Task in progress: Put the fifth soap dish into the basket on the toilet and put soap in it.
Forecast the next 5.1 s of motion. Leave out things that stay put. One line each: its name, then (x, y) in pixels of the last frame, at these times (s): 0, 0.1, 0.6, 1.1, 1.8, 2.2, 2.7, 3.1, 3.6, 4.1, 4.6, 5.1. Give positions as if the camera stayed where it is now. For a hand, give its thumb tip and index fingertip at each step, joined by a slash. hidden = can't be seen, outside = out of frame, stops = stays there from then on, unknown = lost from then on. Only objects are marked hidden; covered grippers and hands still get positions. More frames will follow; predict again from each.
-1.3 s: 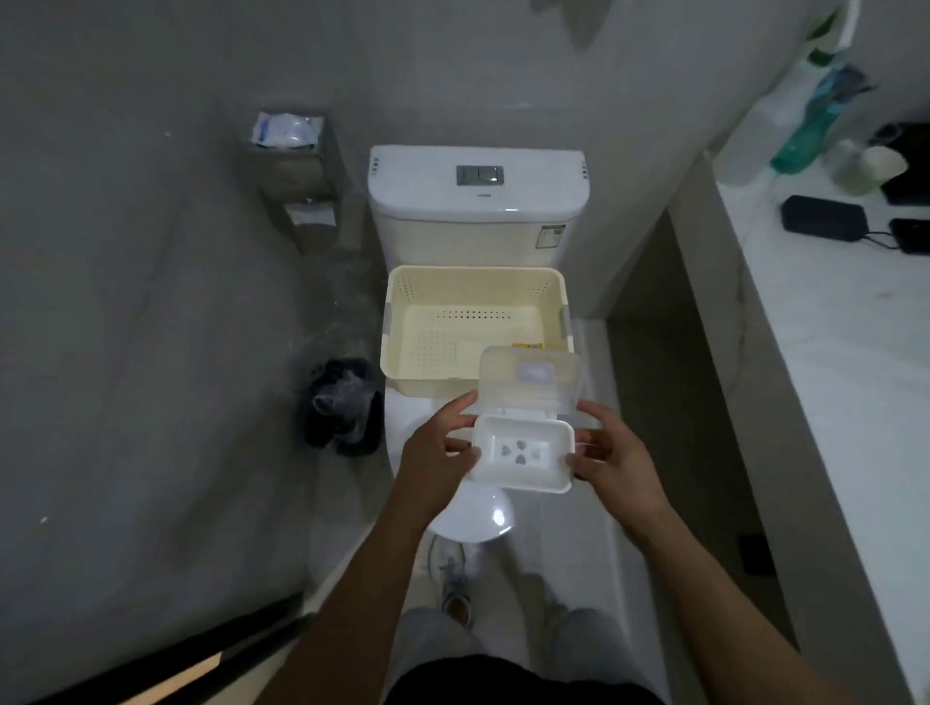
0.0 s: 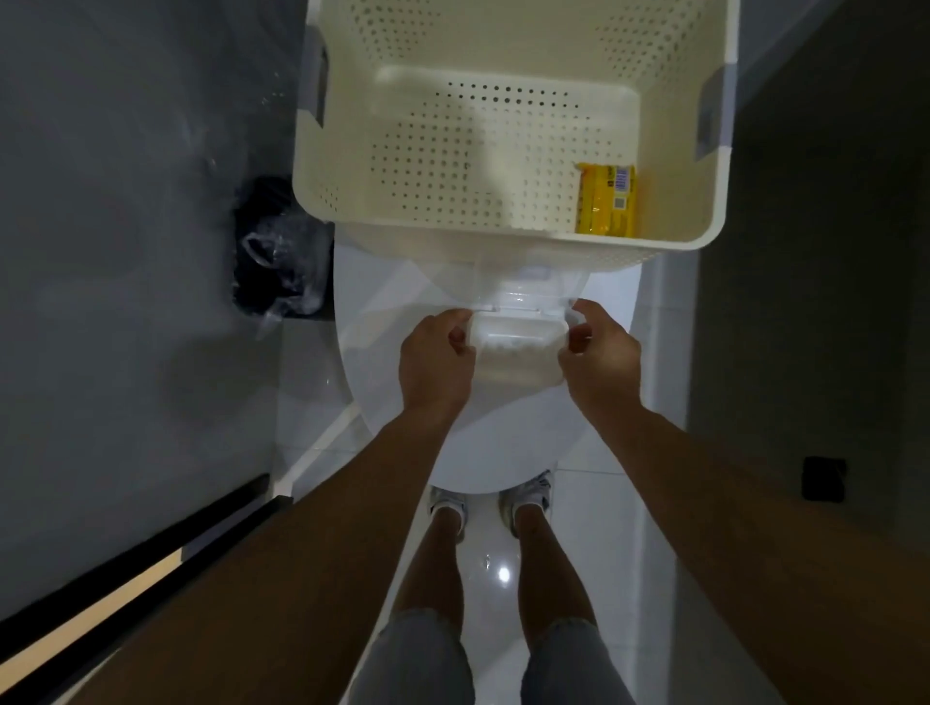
soap bar in yellow wrapper: (606, 201) (606, 201) (606, 201) (608, 197) (522, 178) (520, 163) (537, 116) (550, 174) (532, 319) (518, 351) stops
left hand: (463, 347)/(468, 313) (466, 347)/(468, 312) (522, 187)/(536, 129) (583, 181)/(611, 144) (470, 186)/(496, 132) (483, 183)/(499, 130) (491, 95)/(481, 117) (496, 137)/(494, 167) (496, 305)/(489, 292) (490, 338)/(478, 338) (500, 341)/(478, 324) (456, 331)/(470, 309)
right hand: (574, 340)/(565, 306) (569, 345)/(569, 307) (698, 243)/(708, 195) (614, 193)/(613, 200) (558, 171)/(549, 148) (556, 202)/(544, 165) (574, 86)/(578, 131) (593, 141)/(581, 169) (562, 307)/(581, 318) (563, 357)/(552, 346) (573, 356)/(560, 344) (608, 360)/(579, 332)

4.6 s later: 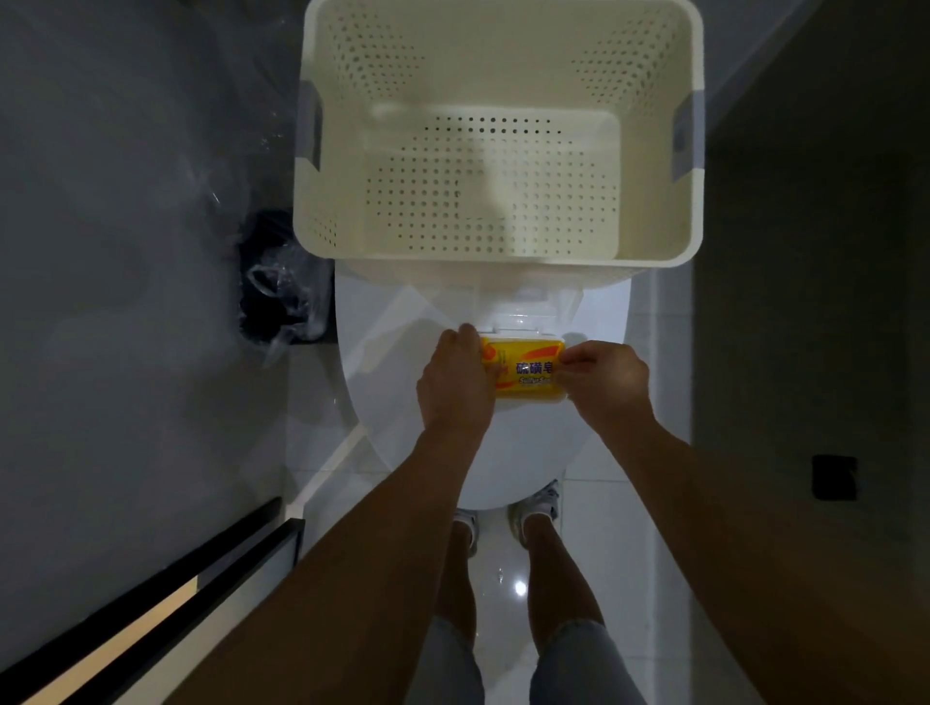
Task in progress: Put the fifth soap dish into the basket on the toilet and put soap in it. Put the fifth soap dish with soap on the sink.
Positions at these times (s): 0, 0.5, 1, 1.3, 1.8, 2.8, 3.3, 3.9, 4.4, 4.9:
white soap dish with clear lid: (520, 368) (520, 365) (530, 365) (603, 336) hidden hidden hidden hidden hidden outside
soap bar in yellow wrapper: (520, 368) (521, 372) (532, 367) (614, 336) hidden hidden hidden hidden hidden outside
left hand: (498, 360)/(475, 344) (454, 353)/(466, 332) (494, 384)/(477, 352) (569, 345)/(541, 300) unknown
right hand: (569, 371)/(556, 359) (602, 374)/(572, 348) (556, 386)/(568, 374) (663, 378)/(684, 352) unknown

